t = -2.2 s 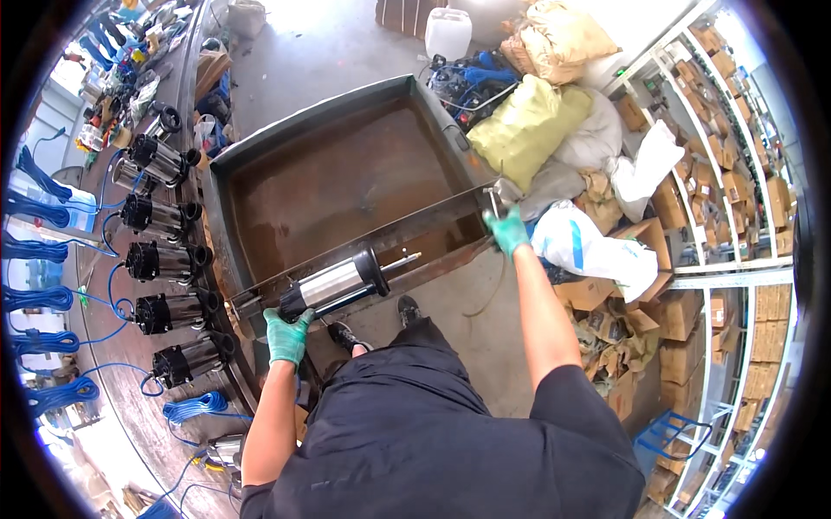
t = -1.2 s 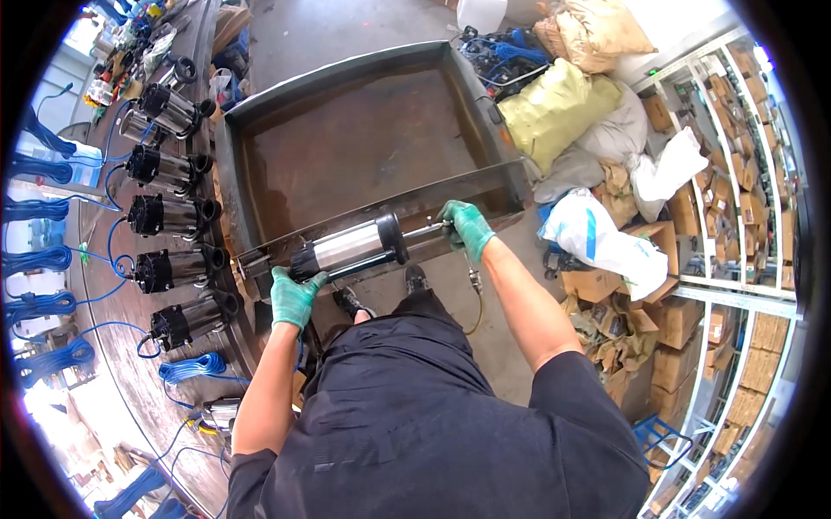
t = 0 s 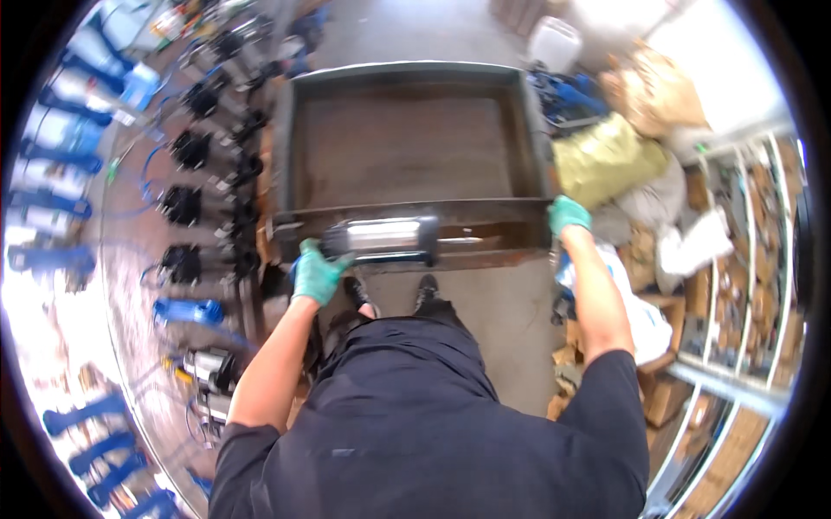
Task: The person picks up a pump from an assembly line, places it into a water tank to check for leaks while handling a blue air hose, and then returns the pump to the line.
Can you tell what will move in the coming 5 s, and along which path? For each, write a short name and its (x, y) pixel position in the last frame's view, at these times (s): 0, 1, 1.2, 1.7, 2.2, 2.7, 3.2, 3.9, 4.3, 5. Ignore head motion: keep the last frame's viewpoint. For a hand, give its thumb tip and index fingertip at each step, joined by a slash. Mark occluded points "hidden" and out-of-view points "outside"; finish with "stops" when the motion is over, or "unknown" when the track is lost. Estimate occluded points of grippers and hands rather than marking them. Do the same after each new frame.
steel and black submersible pump: (382, 237) (363, 240) (363, 239) (364, 238) (365, 238) stops
metal T-handle tube fitting: (286, 226) (297, 224) (290, 223) (312, 241) stops
left hand: (354, 255)/(319, 239) (281, 231)/(288, 219) (291, 222)/(292, 215) (305, 236)/(310, 236) (309, 246)/(317, 237) (315, 251)/(313, 223) (307, 252)/(314, 231) (308, 246)/(306, 236) (304, 238)/(309, 236) (309, 247)/(304, 238)
right hand: (553, 207)/(557, 209) (422, 202)/(427, 195) stops

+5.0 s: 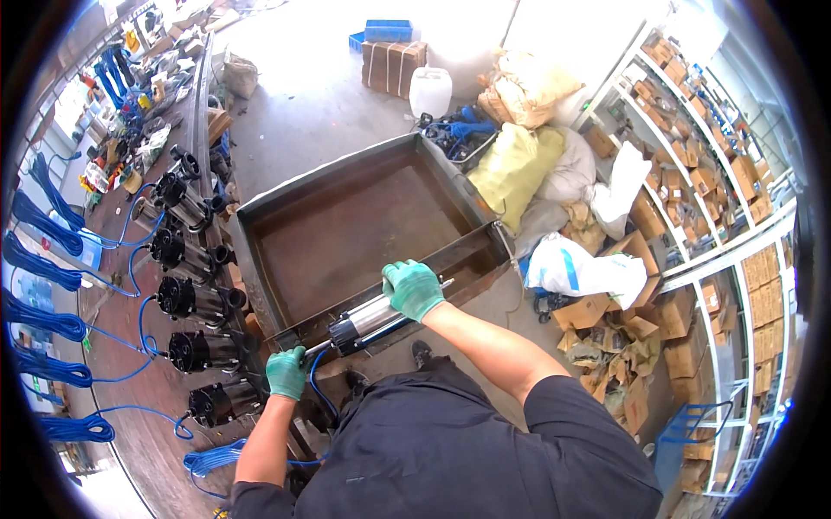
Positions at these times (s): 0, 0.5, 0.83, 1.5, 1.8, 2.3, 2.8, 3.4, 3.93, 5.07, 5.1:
steel and black submersible pump: (373, 317) (372, 315) (372, 314) (387, 307) (387, 307) (387, 307) (372, 316) (382, 317) (387, 319) (367, 324) (367, 324)
metal air nozzle with hose: (505, 243) (505, 243) (505, 243) (505, 243) (499, 245) (372, 324) (295, 406) (299, 390) (301, 390) (506, 241) (507, 240)
metal T-handle tube fitting: (316, 348) (311, 350) (310, 350) (309, 352) (304, 353) (304, 353) (314, 349) (323, 352) (324, 355) (301, 359) (301, 359)
left hand: (311, 357)/(303, 351) (308, 359)/(309, 353) (312, 362)/(312, 355) (305, 364)/(283, 335) (285, 368)/(262, 356) (364, 318)/(334, 287) (254, 360)/(271, 367) (282, 349)/(294, 359) (285, 350)/(297, 360) (322, 392)/(325, 395) (316, 399)/(319, 401)
right hand: (388, 279)/(391, 276) (388, 278)/(391, 276) (387, 279)/(391, 276) (416, 261)/(419, 249) (503, 260)/(512, 261) (389, 346)/(383, 331) (390, 289)/(389, 280) (394, 281)/(396, 278) (393, 279)/(395, 276) (515, 261)/(521, 255) (514, 260)/(521, 253)

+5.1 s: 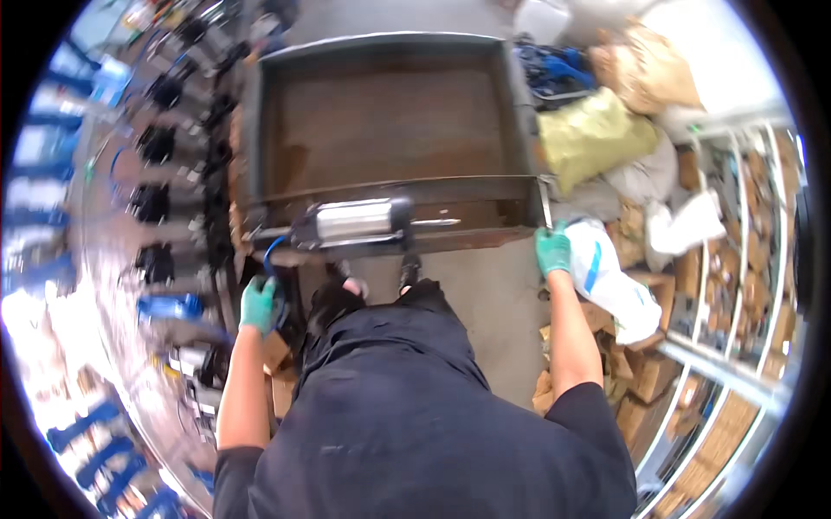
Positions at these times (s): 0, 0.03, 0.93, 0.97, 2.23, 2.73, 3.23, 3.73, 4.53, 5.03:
steel and black submersible pump: (353, 221) (353, 221) (397, 212) (406, 205) (376, 143) stops
metal T-handle tube fitting: (269, 234) (269, 234) (295, 221) (300, 214) (314, 148) (321, 145) stops
left hand: (277, 276)/(280, 278) (270, 280)/(274, 282) (226, 327)/(228, 327) (220, 323)/(223, 324) (285, 166)/(284, 179) (279, 168)/(276, 182) (285, 162)/(280, 174) (281, 163)/(277, 174) stops
right hand: (543, 231)/(553, 227) (543, 229)/(554, 226) (437, 184)/(433, 182) (447, 177)/(443, 176) (416, 136)/(415, 123) (448, 158)/(441, 151) (393, 300)/(390, 293) (394, 315)/(393, 312) (492, 171)/(488, 164) (492, 146)/(499, 157)

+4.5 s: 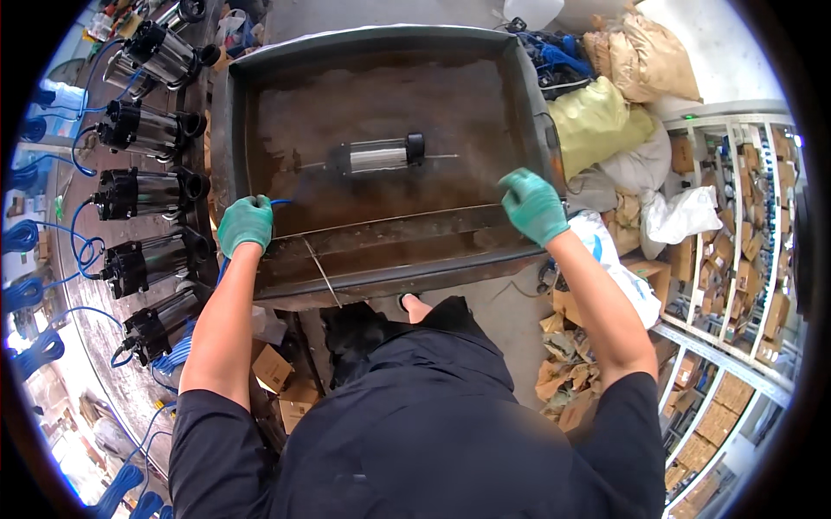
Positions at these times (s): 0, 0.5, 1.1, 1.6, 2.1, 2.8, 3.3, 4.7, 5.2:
steel and black submersible pump: (378, 156) (378, 156) (378, 156) (378, 156) (378, 156) (400, 156) (390, 169) stops
left hand: (262, 194)/(258, 206) (261, 197)/(256, 209) (260, 198)/(256, 211) (260, 198)/(256, 212) (258, 202)/(251, 209) (412, 138)/(400, 143) (395, 168)/(385, 165) (384, 181)/(377, 179) (346, 175)/(309, 198)
right hand: (509, 193)/(504, 184) (503, 158)/(509, 168) (502, 163)/(508, 171) (499, 163)/(506, 173) (501, 162)/(505, 174) (497, 161)/(497, 172) (494, 162)/(494, 172) (494, 162)/(494, 171) (498, 158)/(502, 167)

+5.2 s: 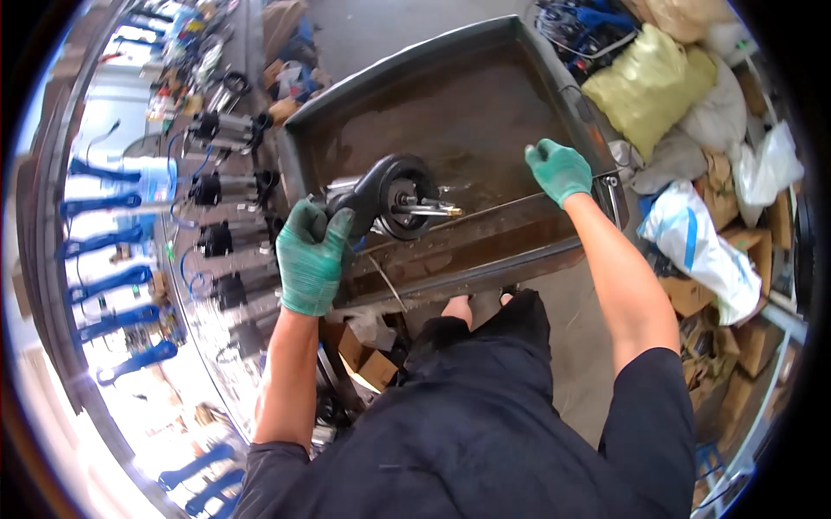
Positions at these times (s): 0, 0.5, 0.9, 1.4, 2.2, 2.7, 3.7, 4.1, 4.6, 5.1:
steel and black submersible pump: (377, 199) (384, 276) (418, 273) (428, 269) (453, 237) (393, 62) (405, 398) (448, 437) (458, 487) hidden
coiled blue power cable: (292, 352) (292, 352) (292, 352) (296, 349) (291, 406) (302, 514) outside outside outside outside
metal T-handle tube fitting: hidden (315, 304) (350, 297) (358, 291) (373, 246) outside (386, 402) (451, 439) (465, 473) hidden
left hand: (351, 210)/(331, 231) (407, 270)/(388, 277) (477, 269)/(459, 266) (326, 343)/(335, 343) (294, 428)/(298, 415) outside/(298, 507) outside outside outside outside
right hand: (532, 149)/(543, 156) (459, 246)/(463, 238) (509, 244)/(510, 240) (463, 267)/(470, 234) (520, 223)/(494, 220) (462, 143)/(431, 112) (388, 381)/(390, 385) (432, 435)/(433, 434) (446, 491)/(449, 486) outside

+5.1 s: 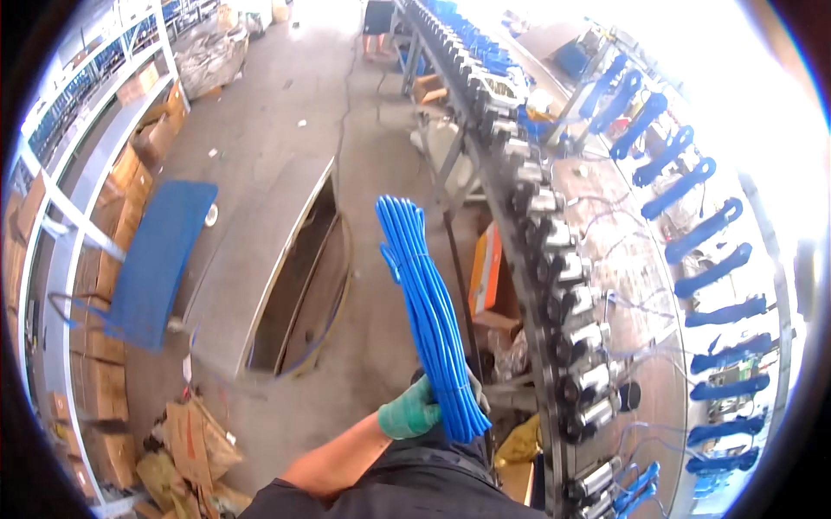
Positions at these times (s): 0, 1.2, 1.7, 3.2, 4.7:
steel and black submersible pump: hidden hidden (405, 95) (344, 31) (362, 2)
coiled blue power cable: (428, 318) (376, 37) (311, 20) outside outside
metal T-handle tube fitting: hidden hidden (389, 90) (346, 30) (364, 3)
left hand: (459, 410)/(474, 372) (384, 40)/(389, 41) (319, 23)/(322, 23) outside outside
right hand: (512, 463)/(506, 464) (453, 161)/(452, 168) (411, 96)/(413, 100) (343, 29)/(344, 32) (362, 1)/(362, 2)

